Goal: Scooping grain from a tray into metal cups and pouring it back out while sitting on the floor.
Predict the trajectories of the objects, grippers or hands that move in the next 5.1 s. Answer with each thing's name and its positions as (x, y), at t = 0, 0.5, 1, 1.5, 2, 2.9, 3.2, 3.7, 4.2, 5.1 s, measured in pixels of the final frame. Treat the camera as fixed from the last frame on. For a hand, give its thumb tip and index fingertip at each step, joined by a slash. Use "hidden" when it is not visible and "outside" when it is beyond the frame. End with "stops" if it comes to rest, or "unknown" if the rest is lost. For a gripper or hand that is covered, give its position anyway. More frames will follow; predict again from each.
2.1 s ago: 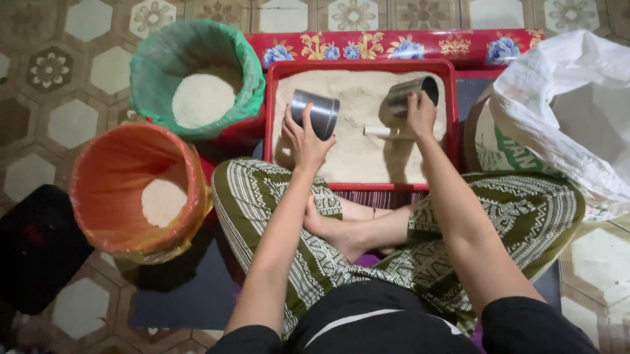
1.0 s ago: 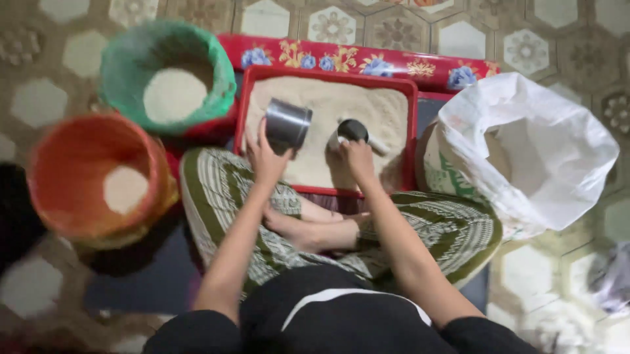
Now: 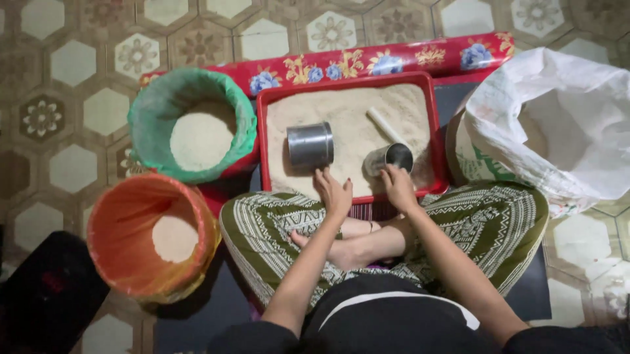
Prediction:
large dark metal cup: (310, 146) (310, 146) (320, 157) (317, 172) (329, 179) (316, 178) (318, 183) (348, 177) (315, 183) (316, 240)
small shiny metal cup: (389, 160) (394, 170) (395, 194) (403, 197) (395, 181) (362, 191) (362, 191) (362, 191) (362, 191) (335, 205)
white leveling tube: (386, 127) (386, 127) (386, 127) (386, 127) (386, 127) (386, 127) (390, 129) (389, 146) (372, 165) (404, 257)
left hand: (351, 181)/(328, 166) (351, 184)/(351, 173) (348, 164)/(325, 146) (340, 178)/(308, 157) (349, 184)/(317, 165) (329, 176)/(287, 174) (339, 179)/(296, 173) (354, 180)/(340, 164) (333, 173)/(303, 158) (341, 201)/(325, 204)
right hand: (380, 173)/(381, 171) (379, 176)/(380, 174) (379, 189)/(379, 186) (386, 180)/(387, 178) (388, 158)/(390, 151) (366, 146)/(366, 141) (400, 149)/(405, 144) (390, 157)/(399, 149) (382, 157)/(381, 143) (385, 173)/(384, 159)

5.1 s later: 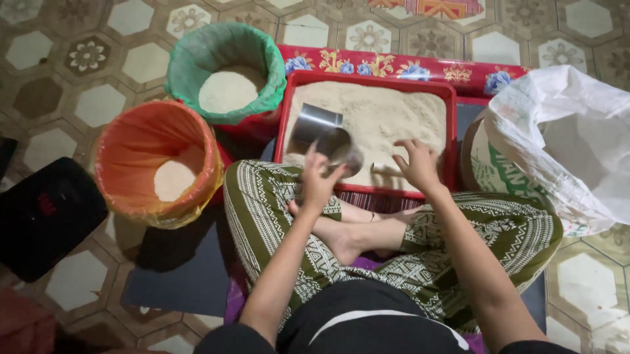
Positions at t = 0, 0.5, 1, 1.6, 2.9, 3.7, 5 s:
small shiny metal cup: (339, 151) (162, 163) (158, 168) (379, 135) (400, 148) stops
smartphone: hidden hidden hidden hidden (167, 100) (381, 188) (241, 290)
left hand: (344, 165)/(328, 165) (133, 177)/(150, 166) (131, 182)/(146, 170) (217, 87)/(226, 93) (108, 115)/(121, 108) (352, 133)/(361, 145) (231, 271)/(227, 277)
right hand: (393, 157)/(395, 143) (294, 78)/(274, 43) (240, 114)/(231, 78) (359, 155)/(391, 106) (367, 153)/(378, 120) (391, 247)/(386, 174) (267, 325)/(241, 276)

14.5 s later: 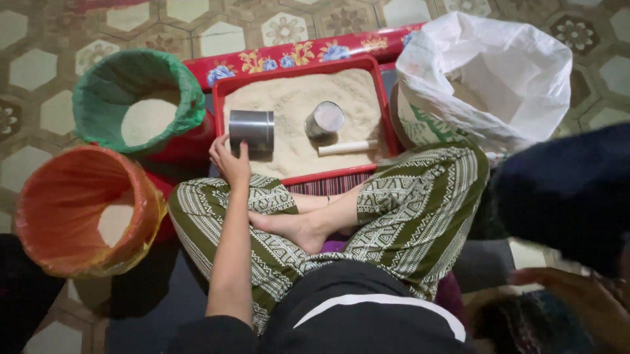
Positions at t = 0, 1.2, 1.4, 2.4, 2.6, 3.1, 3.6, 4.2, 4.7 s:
large dark metal cup: (251, 132) (253, 126) (254, 124) (261, 128) (263, 126) (248, 114) (262, 113) (236, 131) (242, 130)
small shiny metal cup: (324, 121) (310, 119) (310, 125) (308, 119) (292, 117) (276, 124) stops
white leveling tube: (348, 148) (348, 148) (348, 148) (348, 148) (348, 148) (348, 148) (346, 154) (306, 117) (322, 158)
left hand: (246, 145)/(229, 138) (274, 139)/(239, 122) (273, 134)/(235, 119) (284, 138)/(251, 118) (279, 134)/(241, 122) (271, 131)/(225, 118) (280, 139)/(256, 121) (263, 133)/(231, 123) (279, 136)/(257, 114)

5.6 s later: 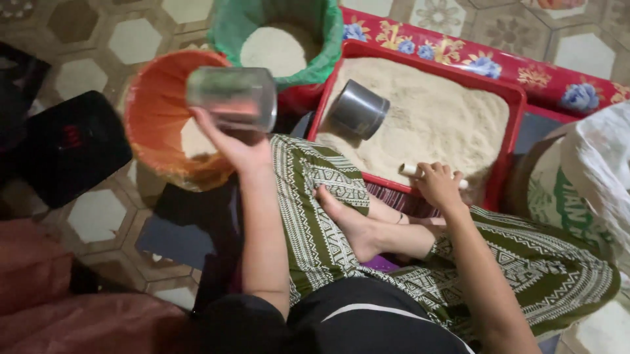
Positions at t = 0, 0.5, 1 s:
small shiny metal cup: (232, 98) (226, 114) (403, 140)
left hand: (191, 105)/(210, 96) (196, 116)/(196, 108) (413, 160)/(411, 130)
right hand: (419, 182)/(418, 168) (421, 177)/(427, 151) (423, 172)/(436, 143)

